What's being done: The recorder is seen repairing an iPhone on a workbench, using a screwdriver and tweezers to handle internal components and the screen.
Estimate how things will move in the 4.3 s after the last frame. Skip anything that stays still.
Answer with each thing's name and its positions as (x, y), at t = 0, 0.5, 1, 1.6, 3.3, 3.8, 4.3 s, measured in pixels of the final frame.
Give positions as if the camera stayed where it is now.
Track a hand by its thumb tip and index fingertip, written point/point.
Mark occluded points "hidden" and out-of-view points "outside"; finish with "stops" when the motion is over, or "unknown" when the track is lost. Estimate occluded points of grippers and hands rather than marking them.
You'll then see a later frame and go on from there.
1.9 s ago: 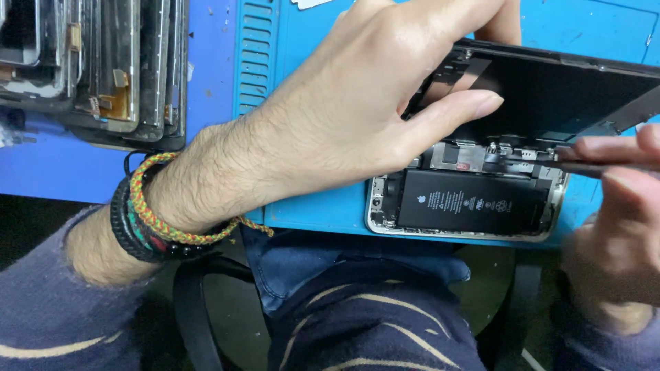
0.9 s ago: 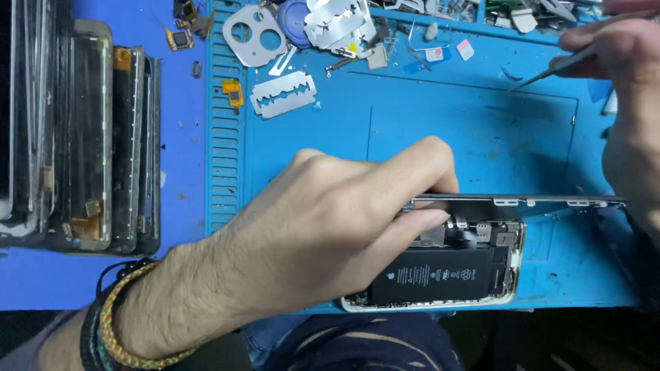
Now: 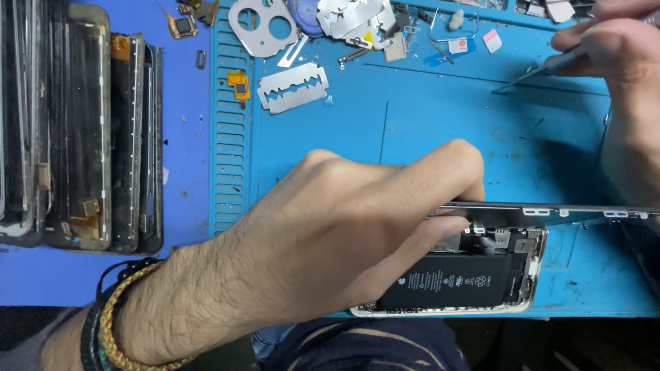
grey precision screwdriver: (572, 58) (608, 69) (605, 100) (604, 92) hidden (573, 246) (563, 255)
black iPhone screen panel: (536, 214) (538, 217) (540, 217) (538, 217) (522, 238) (508, 239) (504, 240)
left hand: (458, 228)/(460, 199) (467, 233)/(463, 198) (466, 230)/(458, 200) (462, 226)/(462, 194) (443, 226)/(452, 194) (451, 237)/(424, 206) (443, 241)/(436, 205)
right hand: (619, 37)/(581, 52) (586, 81)/(550, 82) (527, 107)/(539, 77) (568, 97)/(561, 100) unknown

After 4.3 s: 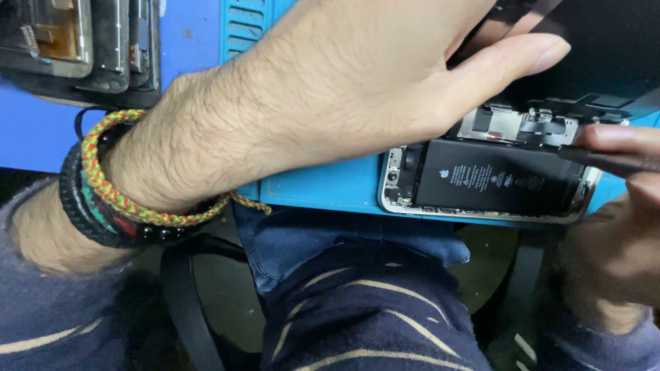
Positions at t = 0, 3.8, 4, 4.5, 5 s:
grey precision screwdriver: (606, 160) (593, 157) (592, 152) (605, 148) (601, 150)
left hand: (506, 67)/(493, 41) (507, 73)/(511, 4) (498, 73)/outside (496, 73)/outside (500, 73)/outside
right hand: (607, 174)/(608, 166) (593, 229)/(602, 159) (598, 213)/(619, 163) (562, 184)/(609, 118) (572, 267)/(604, 154)

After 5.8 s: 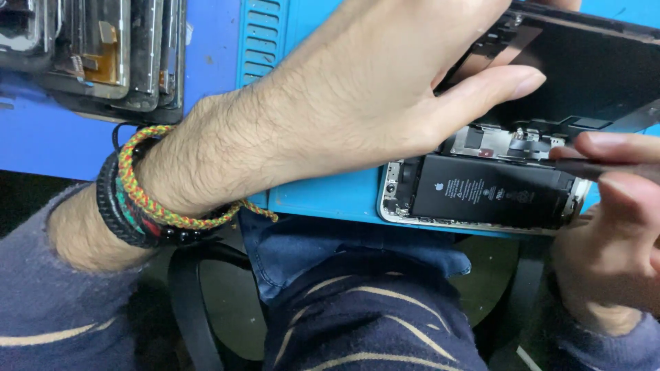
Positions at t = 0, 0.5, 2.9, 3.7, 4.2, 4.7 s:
grey precision screwdriver: (603, 169) (605, 167) (596, 177) (584, 172) (579, 175) (591, 162)
black iPhone screen panel: (572, 72) (585, 65) (571, 75) (565, 73) (568, 75) (569, 79)
left hand: (495, 91)/(503, 27) (497, 90)/(508, 24) (498, 91)/(513, 27) (489, 91)/(539, 14) (494, 86)/(524, 22) (495, 83)/(522, 28)
right hand: (607, 177)/(598, 175) (607, 173)/(577, 174) (564, 226)/(610, 164) (569, 182)/(582, 178) (542, 177)/(567, 158) (608, 208)/(606, 171)

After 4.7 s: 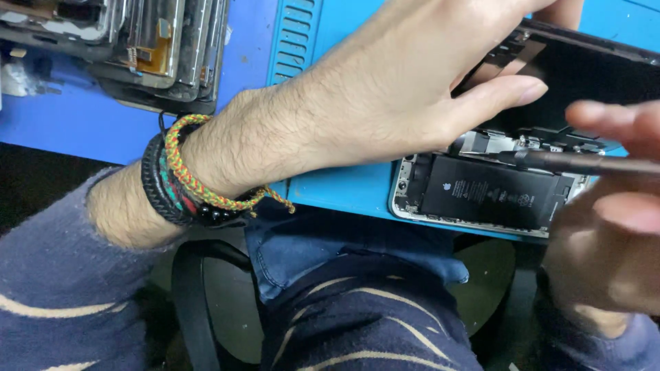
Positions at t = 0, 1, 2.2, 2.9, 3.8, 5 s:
grey precision screwdriver: (590, 164) (584, 177) (579, 169) (589, 175) (589, 175) (581, 163)
right hand: (605, 206)/(604, 173) (627, 200)/(628, 129) (612, 195)/(602, 156) (584, 179)/(606, 132) (578, 169)/(575, 151) (595, 171)/(597, 139)

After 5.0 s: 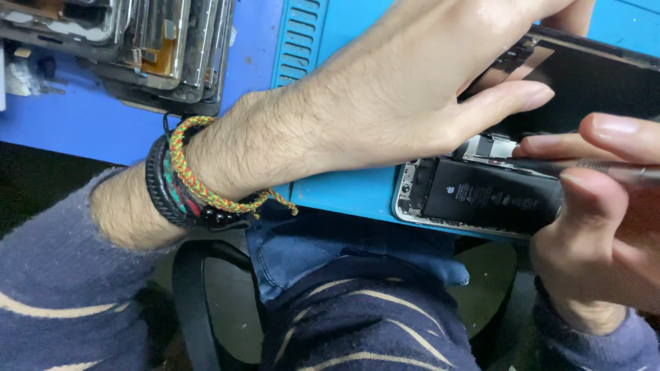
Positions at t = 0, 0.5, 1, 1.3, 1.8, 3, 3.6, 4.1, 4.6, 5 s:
grey precision screwdriver: (590, 169) (639, 56) outside outside outside outside outside outside (648, 161) (608, 124)
black iPhone screen panel: (577, 88) (598, 63) outside outside outside outside outside (646, 20) (624, 39) (599, 51)
left hand: (517, 90)/(537, 39) (526, 80)/(535, 21) (559, 66)/(563, 22) (563, 64)/(578, 9) (569, 67)/(565, 30) (578, 51)/(569, 13) (570, 51)/(565, 11) (551, 50)/(550, 6) (535, 48)/(550, 4) (515, 57)/(552, 0)

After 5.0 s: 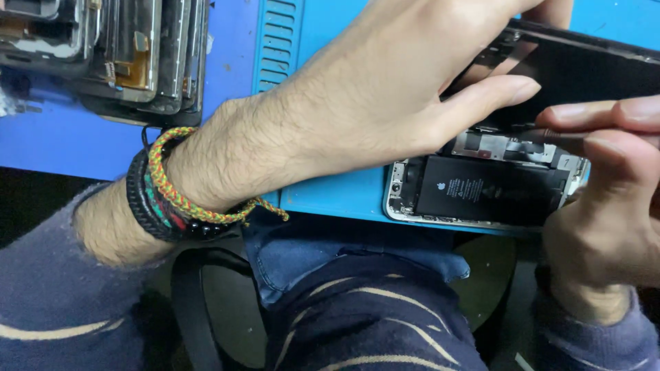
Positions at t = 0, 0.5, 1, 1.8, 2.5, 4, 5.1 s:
grey precision screwdriver: (588, 139) (577, 135) (578, 133) (573, 124) (577, 118) (580, 116) (584, 137)
black iPhone screen panel: (567, 82) (558, 79) (551, 78) (543, 79) (548, 76) (542, 81) (549, 78)
left hand: (490, 86)/(519, 37) (494, 87)/(524, 27) (492, 91)/(521, 29) (492, 85)/(520, 23) (489, 87)/(517, 28) (490, 91)/(508, 31) (494, 87)/(509, 33)
right hand: (608, 140)/(594, 147) (597, 131)/(580, 143) (596, 143)/(595, 115) (656, 132)/(615, 92) (659, 143)/(587, 105) outside/(608, 96) (622, 147)/(608, 130)

